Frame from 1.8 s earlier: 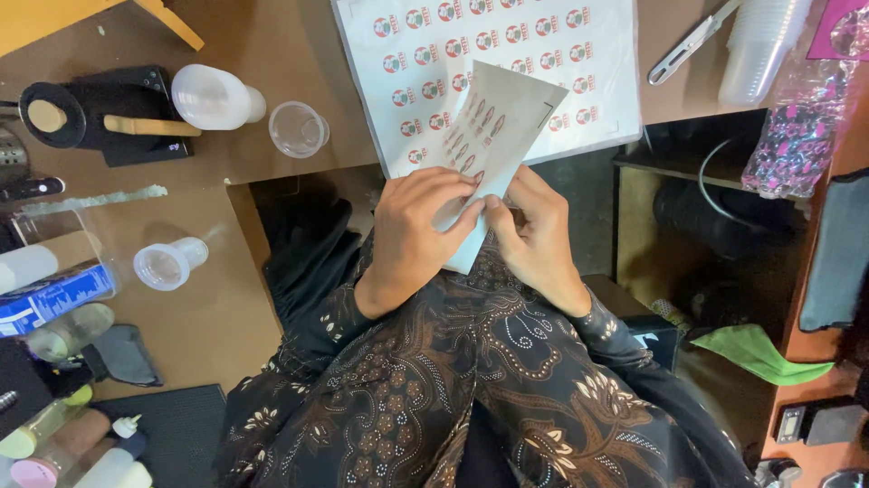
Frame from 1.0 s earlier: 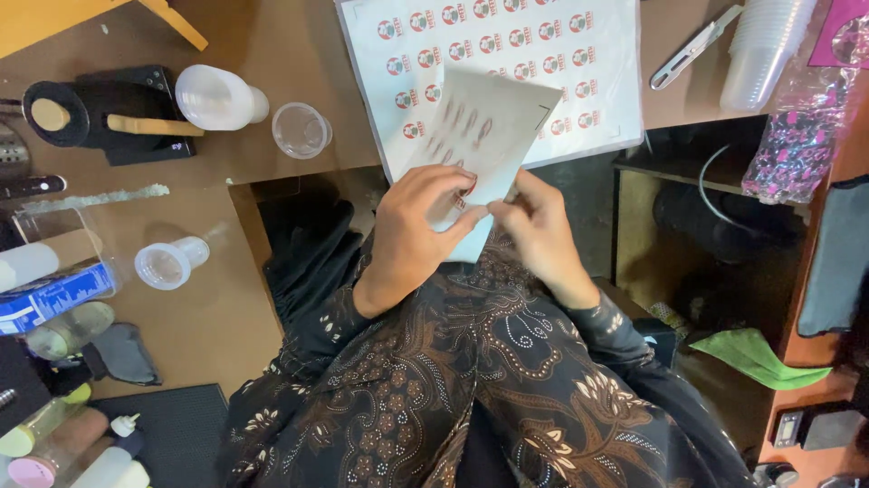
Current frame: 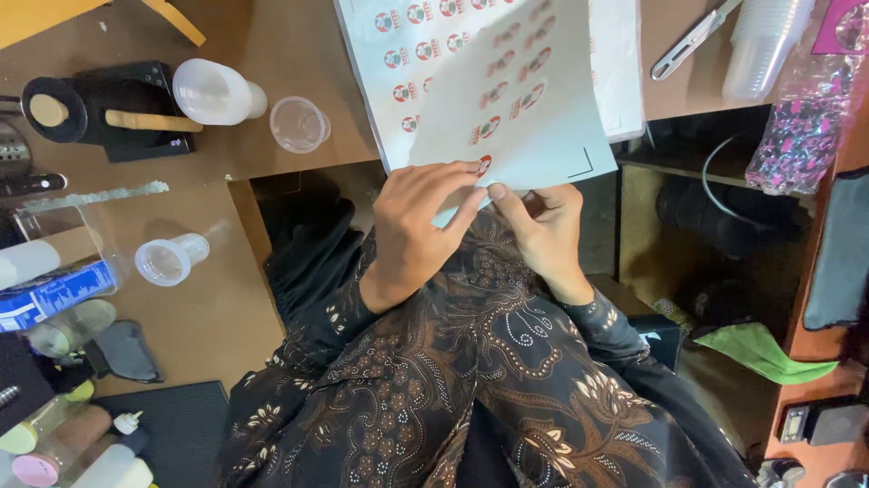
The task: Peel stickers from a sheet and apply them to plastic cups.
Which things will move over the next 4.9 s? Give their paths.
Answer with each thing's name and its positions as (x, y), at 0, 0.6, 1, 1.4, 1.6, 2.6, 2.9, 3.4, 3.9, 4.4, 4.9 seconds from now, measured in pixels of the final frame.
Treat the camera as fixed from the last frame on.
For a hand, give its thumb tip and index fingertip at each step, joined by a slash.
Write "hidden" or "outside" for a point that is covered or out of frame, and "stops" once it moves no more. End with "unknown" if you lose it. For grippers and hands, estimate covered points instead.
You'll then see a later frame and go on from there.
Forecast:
small white sticker sheet: (513, 111) (513, 117) (514, 135) (500, 130) (497, 127) (498, 131) (497, 131) (502, 128) (502, 126) (501, 129) (499, 132)
red logo sticker: (482, 165) (482, 171) (480, 178) (475, 181) stops
left hand: (486, 190)/(481, 176) (482, 193)/(479, 182) (474, 194)/(477, 190) (469, 198)/(475, 193) (468, 196)/(474, 191) (461, 192)/(469, 190) (463, 191)/(469, 191) (466, 193)/(468, 197) stops
right hand: (499, 195)/(494, 199) (500, 197)/(492, 204) (501, 197)/(491, 204) (494, 196)/(486, 197) (494, 196)/(488, 196) (494, 193)/(484, 184) (494, 195)/(485, 187) (496, 202)/(490, 204) (497, 201)/(491, 201) (492, 199)/(503, 212) (493, 202)/(488, 202)

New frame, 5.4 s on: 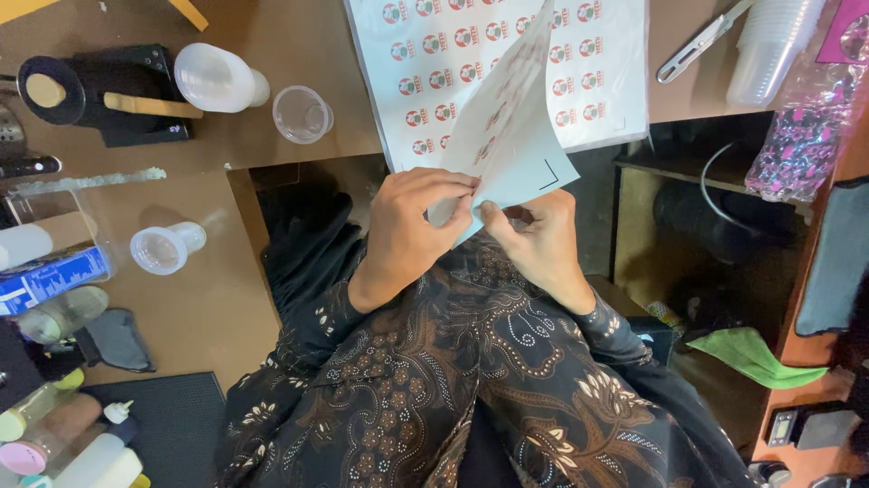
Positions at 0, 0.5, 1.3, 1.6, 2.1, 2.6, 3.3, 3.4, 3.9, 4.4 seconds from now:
small white sticker sheet: (508, 131) (508, 132) (509, 130) (510, 130) (509, 134) (496, 118) (507, 69) stops
red logo sticker: (477, 183) (476, 182) (476, 182) (477, 182) (478, 184) (470, 176) (432, 124) (430, 115) (448, 114) (456, 132)
left hand: (465, 195)/(475, 197) (470, 198)/(475, 194) (475, 196)/(475, 192) (475, 195)/(476, 192) (469, 196)/(477, 198) (460, 177)/(463, 184) (423, 137)/(427, 140) (423, 132)/(426, 139) (434, 132)/(439, 141) (430, 132)/(421, 124)
right hand: (500, 206)/(495, 200) (487, 201)/(521, 232) (486, 197)/(530, 229) (488, 198)/(527, 229) (486, 202)/(534, 230) (516, 186)/(508, 188) (578, 57)/(586, 48) (512, 114)/(513, 109) (447, 136)/(451, 132) (479, 121)/(478, 126)

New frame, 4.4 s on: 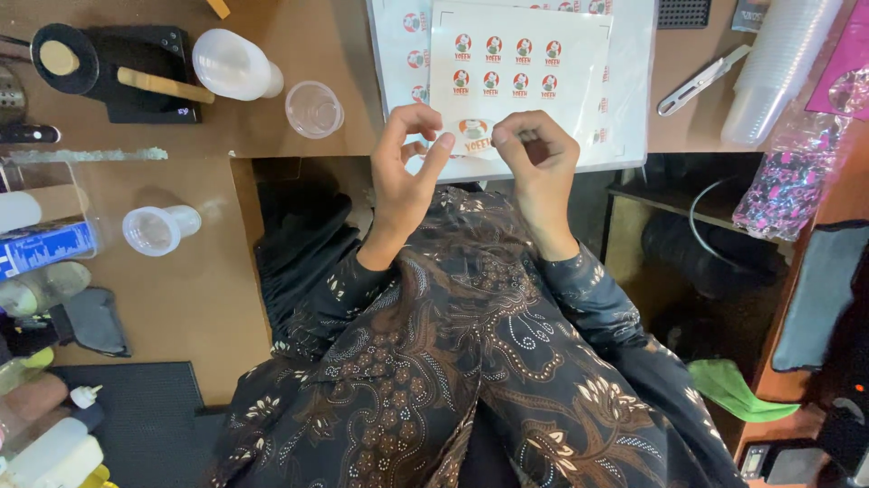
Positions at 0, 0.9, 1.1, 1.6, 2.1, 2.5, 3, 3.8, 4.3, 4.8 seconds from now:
red logo sticker: (474, 134) (474, 143) (478, 149) (479, 137) (472, 142) (440, 162) (441, 158) stops
clear plastic cup: (314, 110) (314, 110) (314, 110) (314, 110) (326, 97) (407, 115) (428, 124) (433, 125) stops
left hand: (450, 132)/(441, 123) (450, 139)/(450, 150) (455, 142)/(454, 154) (412, 153)/(398, 133) (352, 114)/(287, 92) (396, 133)/(374, 77) (410, 148)/(398, 102) (416, 149)/(407, 100) (417, 139)/(409, 100) (428, 135)/(411, 106)
right hand: (497, 127)/(495, 131) (515, 129)/(504, 132) (507, 131)/(499, 140) (507, 124)/(501, 139) (496, 130)/(494, 145) (464, 140)/(461, 163) (468, 137)/(463, 154) (470, 131)/(467, 149) (469, 128)/(467, 148) (470, 131)/(465, 155)

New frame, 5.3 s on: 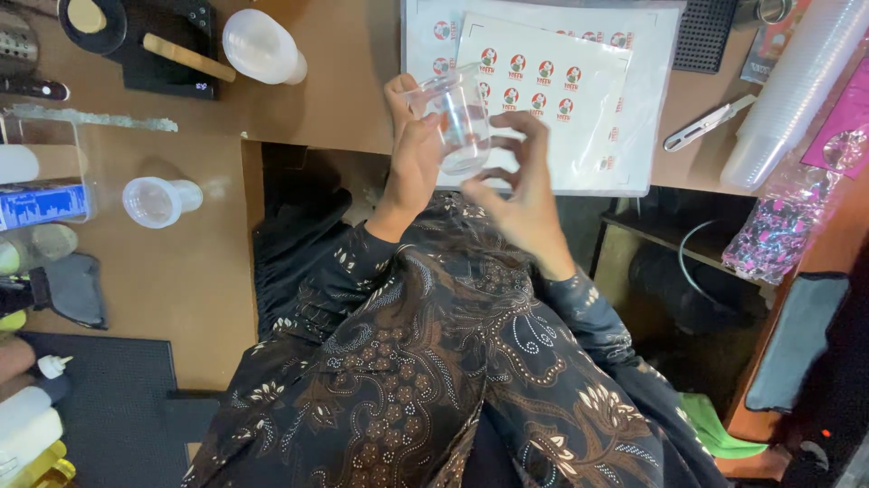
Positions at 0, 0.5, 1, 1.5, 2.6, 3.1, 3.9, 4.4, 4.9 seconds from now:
red logo sticker: (468, 145) (469, 136) (462, 135) (456, 135) (426, 143) (409, 139) (425, 149) (438, 140) (433, 135)
clear plastic cup: (455, 119) (476, 123) (477, 130) (455, 138) (420, 133) (414, 136) (411, 142) (414, 130) (411, 131)
left hand: (438, 117)/(425, 99) (433, 116)/(474, 113) (437, 122)/(475, 124) (419, 123)/(453, 111) (401, 158)/(432, 131) (367, 148)/(414, 125) (409, 145)/(430, 136) (415, 152)/(441, 132) (405, 141)/(433, 124)
right hand: (467, 174)/(505, 125) (480, 161)/(516, 94) (471, 198)/(455, 147) (479, 149)/(459, 99) (431, 116)/(422, 95) (412, 164)/(408, 88) (452, 107)/(424, 76) (444, 130)/(438, 80) (459, 126)/(438, 89)

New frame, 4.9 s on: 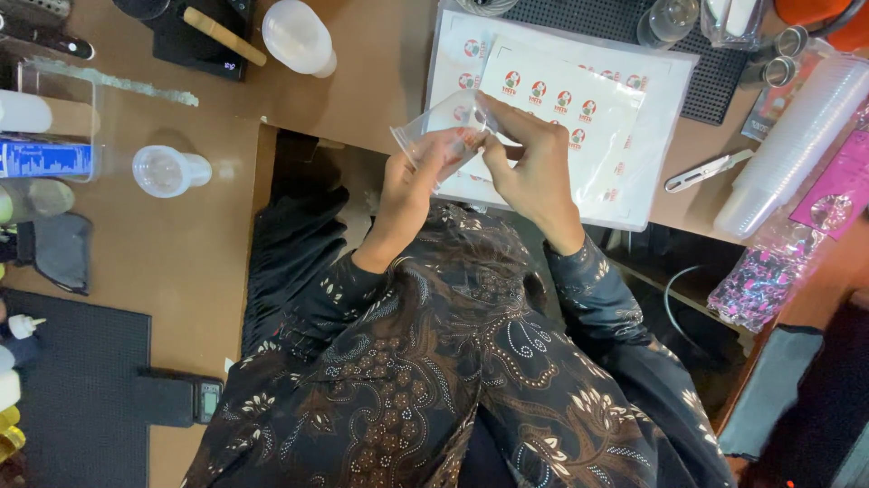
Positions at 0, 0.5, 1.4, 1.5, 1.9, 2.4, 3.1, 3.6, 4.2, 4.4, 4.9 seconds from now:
small white sticker sheet: (555, 123) (555, 123) (555, 123) (555, 123) (555, 123) (555, 123) (555, 123) (555, 123) (562, 129) (568, 137) (527, 149)
clear plastic cup: (444, 136) (456, 156) (367, 169) (319, 173) (177, 214) (141, 166) (165, 168) stops
red logo sticker: hidden hidden hidden hidden hidden hidden hidden (502, 114) (539, 124) (550, 139) (537, 172)
left hand: (439, 144)/(466, 132) (425, 146)/(481, 153) (365, 164)/(384, 157) (322, 182)/(330, 170) (207, 212)/(124, 224) (176, 168)/(107, 170) (200, 148)/(128, 125) (463, 151)/(449, 133) (509, 121)/(507, 133) (525, 138)/(521, 156) (525, 173)/(520, 176)
right hand: (491, 137)/(477, 100) (442, 177)/(447, 129) (375, 164)/(358, 139) (334, 164)/(316, 146) (203, 229)/(159, 184) (255, 173)/(232, 157) (331, 156)/(323, 136) (521, 186)/(517, 186) (558, 167)/(565, 153) (549, 161)/(560, 149) (541, 176)/(544, 165)

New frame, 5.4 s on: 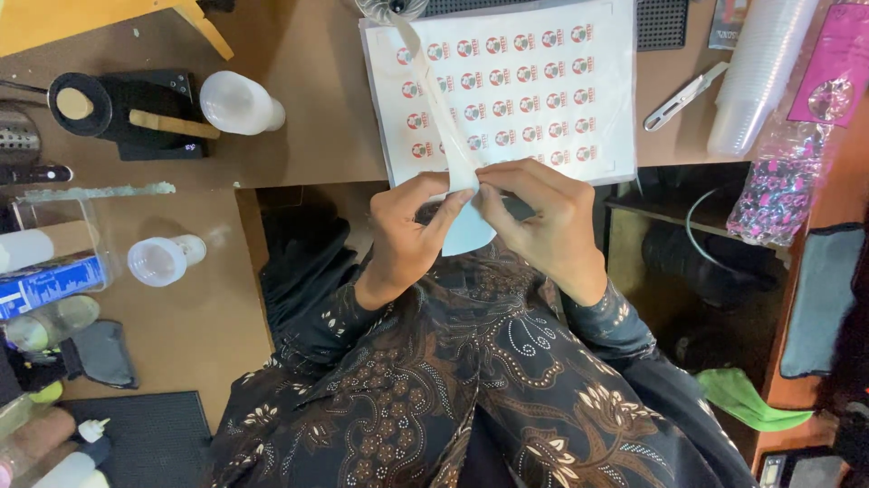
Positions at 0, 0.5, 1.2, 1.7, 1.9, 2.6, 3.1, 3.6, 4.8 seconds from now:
small white sticker sheet: (456, 152) (460, 140) (441, 133) (486, 97) (546, 86) (530, 103) stops
red logo sticker: (478, 180) (480, 181) (479, 184) (549, 148) (572, 140) (532, 132) (532, 141) (509, 115) (461, 122)
left hand: (459, 187)/(467, 182) (462, 185)/(467, 184) (460, 183)/(466, 183) (452, 129)/(453, 125) (454, 104)/(444, 93) (528, 132)/(531, 142) (522, 127)/(522, 140) (486, 112)/(489, 111) (437, 125)/(442, 123)
right hand: (483, 183)/(476, 180) (487, 175)/(475, 177) (490, 176)/(475, 178) (571, 140)/(564, 148) (591, 141)/(587, 144) (550, 135)/(540, 140) (553, 138)/(539, 138) (546, 122)/(556, 123) (488, 115)/(493, 121)

